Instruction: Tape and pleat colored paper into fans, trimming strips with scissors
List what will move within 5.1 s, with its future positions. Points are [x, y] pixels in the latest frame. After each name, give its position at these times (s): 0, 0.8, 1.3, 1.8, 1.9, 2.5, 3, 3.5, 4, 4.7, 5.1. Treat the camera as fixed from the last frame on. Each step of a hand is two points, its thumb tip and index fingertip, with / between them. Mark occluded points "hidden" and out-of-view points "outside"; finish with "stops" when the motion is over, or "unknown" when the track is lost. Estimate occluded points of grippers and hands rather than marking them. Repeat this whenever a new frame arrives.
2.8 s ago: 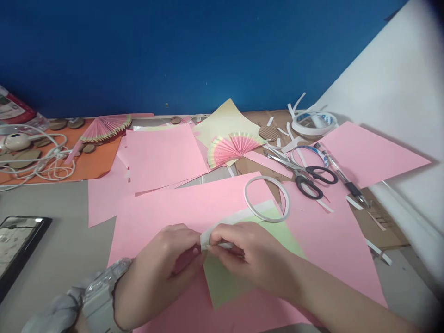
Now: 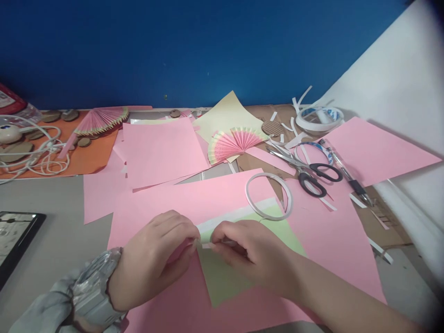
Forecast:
left hand: [188, 240]/[200, 245] [183, 218]/[181, 230] [186, 242]/[199, 247] [186, 247]/[204, 250] [186, 246]/[203, 250] [186, 246]/[202, 247] [188, 245]/[203, 248] [188, 246]/[200, 249] [189, 246]/[200, 249] [191, 247]/[202, 249] [187, 247]/[200, 249]
right hand: [217, 245]/[222, 253] [220, 245]/[222, 254] [220, 241]/[224, 252] [214, 244]/[220, 253] [214, 244]/[220, 253] [213, 242]/[217, 252] [211, 242]/[214, 251] [212, 242]/[213, 252] [211, 241]/[213, 251] stops

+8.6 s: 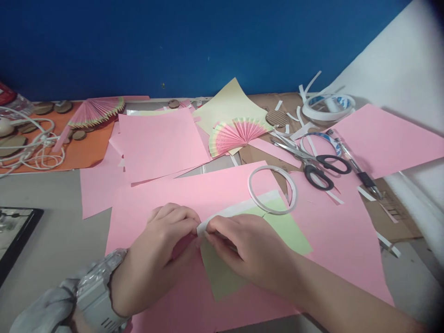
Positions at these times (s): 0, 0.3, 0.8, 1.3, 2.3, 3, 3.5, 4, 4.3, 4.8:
light green paper sheet: [248, 244] [248, 244] [246, 244] [237, 240] [245, 234] [224, 230] [228, 240] [234, 243] stops
left hand: [196, 236]/[203, 242] [198, 233]/[202, 242] [203, 233]/[203, 246] [199, 227]/[198, 240] [194, 214]/[199, 228] [193, 231]/[191, 192] [199, 257]/[196, 212] [200, 267]/[195, 214] [199, 265]/[195, 214] [195, 262]/[200, 216]
right hand: [214, 235]/[216, 243] [217, 235]/[229, 247] [217, 227]/[231, 247] [251, 218]/[234, 183] [272, 215]/[283, 222] [217, 208]/[217, 206] [216, 205]/[220, 219] stops

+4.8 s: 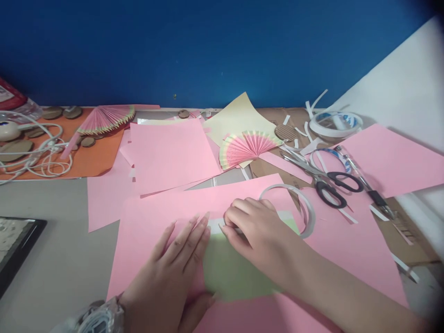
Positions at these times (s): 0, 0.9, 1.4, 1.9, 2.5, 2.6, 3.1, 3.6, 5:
left hand: [207, 283]/[212, 232] [207, 285]/[212, 232] [232, 285]/[226, 225] [234, 293]/[224, 226] [230, 288]/[223, 227] [230, 287]/[222, 226] [231, 294]/[222, 226] [231, 289]/[228, 229] unknown
right hand: [229, 222]/[235, 234] [227, 221]/[234, 235] [229, 222]/[237, 236] [235, 221]/[243, 229] [238, 220]/[246, 230] [238, 220]/[247, 231] [240, 217]/[244, 230] [240, 218]/[244, 231] [252, 220]/[258, 230]

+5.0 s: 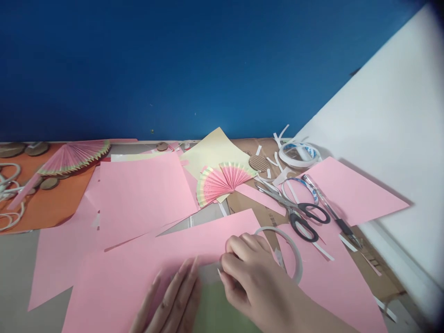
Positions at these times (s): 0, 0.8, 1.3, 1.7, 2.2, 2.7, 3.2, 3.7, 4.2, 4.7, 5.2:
light green paper sheet: [225, 310] [225, 310] [225, 310] [225, 310] [225, 310] [234, 332] [236, 330] outside outside outside outside
thin white tape roll: [277, 257] [277, 257] [277, 257] [287, 268] [287, 270] [283, 277] [292, 288] [288, 288] [283, 290] stops
right hand: [230, 266]/[236, 280] [232, 265]/[237, 280] [231, 266]/[234, 276] [235, 264]/[236, 277] [235, 264]/[236, 277] [227, 281]/[231, 296] [234, 272]/[241, 285] [245, 288]/[257, 310] [243, 306]/[249, 326] [245, 304]/[255, 326] [244, 308]/[252, 327]

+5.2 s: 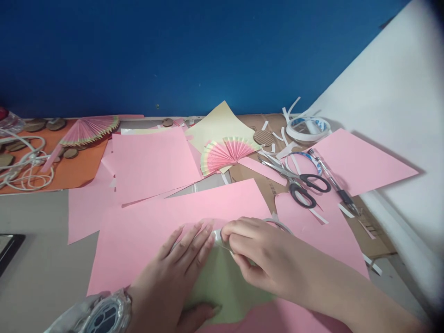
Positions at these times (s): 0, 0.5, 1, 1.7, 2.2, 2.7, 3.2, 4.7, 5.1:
left hand: [212, 296]/[218, 239] [208, 301]/[233, 256] [207, 303]/[232, 255] [210, 304]/[229, 256] [211, 303]/[230, 256] [214, 309]/[216, 242] [213, 310]/[219, 246] [223, 315]/[226, 241] [223, 317]/[222, 240]
right hand: [239, 250]/[245, 262] [242, 252]/[250, 263] [241, 251]/[259, 261] [237, 237]/[253, 253] [236, 236]/[247, 250] [237, 235]/[245, 249] [237, 234]/[240, 248] [235, 234]/[240, 248] [243, 231]/[254, 245]

